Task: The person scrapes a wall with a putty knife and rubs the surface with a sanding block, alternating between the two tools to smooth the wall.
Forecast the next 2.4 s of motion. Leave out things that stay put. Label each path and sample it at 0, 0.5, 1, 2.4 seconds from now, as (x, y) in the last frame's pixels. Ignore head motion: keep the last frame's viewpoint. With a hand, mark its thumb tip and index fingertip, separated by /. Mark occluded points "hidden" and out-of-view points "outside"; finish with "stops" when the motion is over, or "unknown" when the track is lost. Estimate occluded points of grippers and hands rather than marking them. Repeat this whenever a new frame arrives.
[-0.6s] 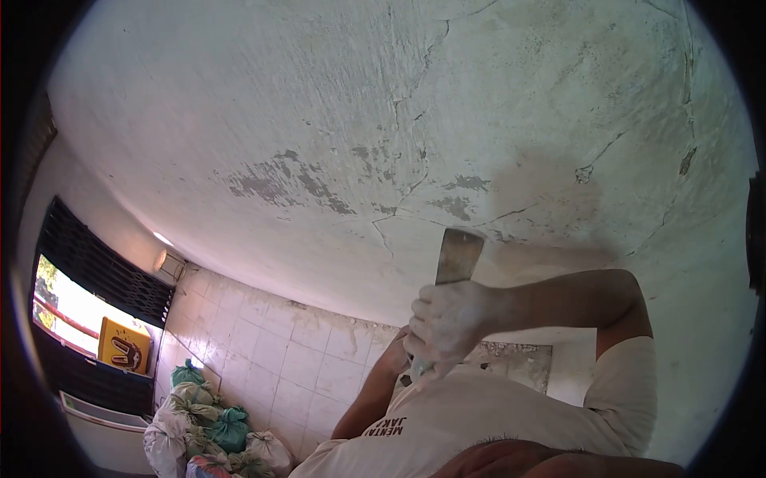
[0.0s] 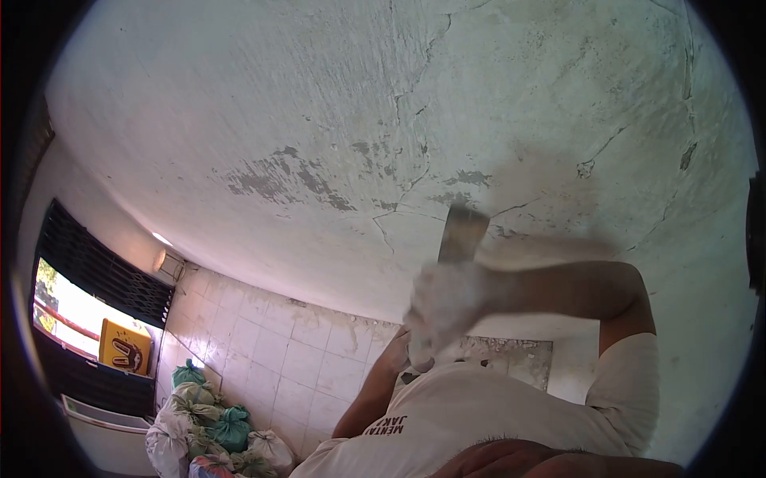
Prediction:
metal putty knife: (458, 247) (456, 272) (458, 271) (463, 261)
right hand: (422, 353)/(442, 313) (425, 367)/(434, 324) (419, 369)/(434, 326) (418, 365)/(437, 326)

